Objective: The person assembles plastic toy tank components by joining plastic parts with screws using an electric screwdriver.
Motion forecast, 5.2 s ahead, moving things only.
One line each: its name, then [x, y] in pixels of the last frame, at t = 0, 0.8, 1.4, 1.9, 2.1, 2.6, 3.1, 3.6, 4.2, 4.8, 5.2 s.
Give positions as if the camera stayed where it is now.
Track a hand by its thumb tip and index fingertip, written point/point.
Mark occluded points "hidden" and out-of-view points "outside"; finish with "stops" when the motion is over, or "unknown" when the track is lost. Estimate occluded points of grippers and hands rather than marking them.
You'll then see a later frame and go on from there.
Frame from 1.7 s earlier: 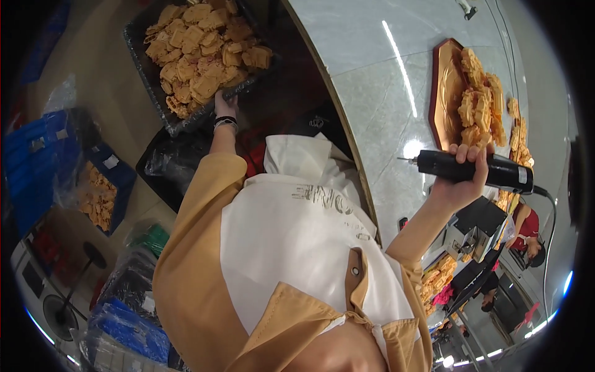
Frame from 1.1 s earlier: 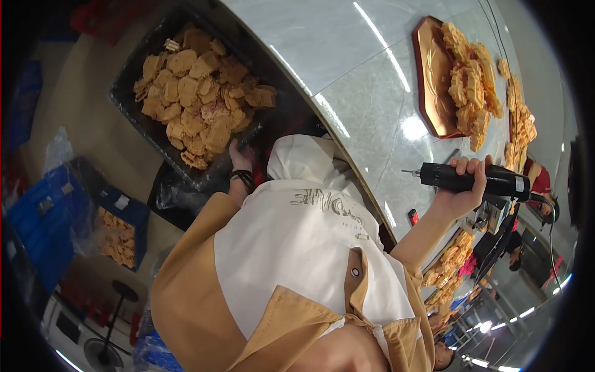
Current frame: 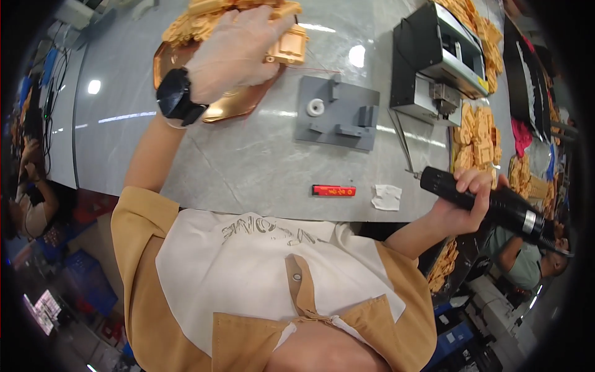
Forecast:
black electric screwdriver: [483, 202] [460, 224] [510, 151] [482, 163] [506, 134] [480, 167] [443, 142] [438, 131] [438, 136] [437, 159] [392, 124]
tan plastic toy tank gearbox housing: [279, 43] [352, 106] [358, 110] [351, 108] [353, 110] [353, 113] stops
left hand: [273, 59]/[291, 21] [347, 138]/[365, 90] [366, 136]/[385, 94] [335, 132]/[347, 81] [337, 137]/[350, 85] [335, 139]/[345, 87] [333, 141]/[344, 95] [334, 143]/[343, 97] [334, 144]/[352, 107] [334, 145]/[351, 106] [329, 145]/[352, 104]
right hand: [484, 193]/[498, 172] [461, 213]/[476, 199] [508, 124]/[530, 124] [472, 128]/[503, 123] [504, 107]/[530, 112] [478, 145]/[515, 135] [421, 120]/[469, 108] [422, 116]/[466, 99] [436, 132]/[462, 105] [441, 160]/[483, 128] [372, 125]/[405, 86]

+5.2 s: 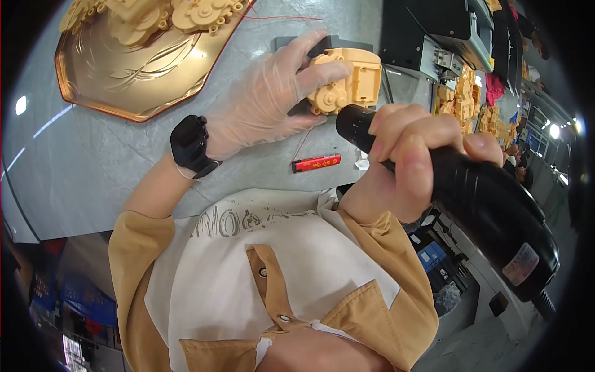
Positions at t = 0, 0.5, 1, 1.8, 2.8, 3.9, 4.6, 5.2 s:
black electric screwdriver: [451, 181] [455, 176] [505, 117] [480, 76] [450, 138] [433, 171] [442, 167] [440, 167]
tan plastic toy tank gearbox housing: [344, 82] [338, 80] [340, 80] [339, 81] [333, 64] hidden hidden hidden
tan plastic toy tank gearbox housing: [135, 6] [135, 6] [135, 6] [135, 6] [135, 6] outside [349, 66] [340, 63]
left hand: [303, 117]/[343, 71] [314, 113]/[340, 71] [312, 114]/[341, 71] [310, 116]/[345, 90] [290, 75]/[287, 31] [120, 5]/outside [332, 88]/[363, 61] [323, 93]/[355, 51]
right hand: [413, 157]/[484, 135] [396, 150]/[478, 125] [499, 90]/[520, 100] [442, 35]/[495, 18] [423, 99]/[456, 103] [408, 137]/[447, 132] [428, 136]/[457, 129] [424, 136]/[453, 128]

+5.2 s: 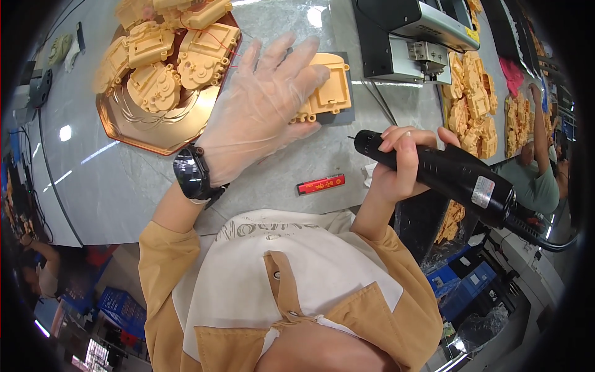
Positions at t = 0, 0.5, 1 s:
black electric screwdriver: [435, 170] [488, 173] [497, 97]
left hand: [308, 117]/[319, 74] [325, 131]/[347, 60] [292, 123]/[297, 67]
right hand: [409, 140]/[445, 124] [480, 137]/[511, 132] [472, 64]/[497, 64]

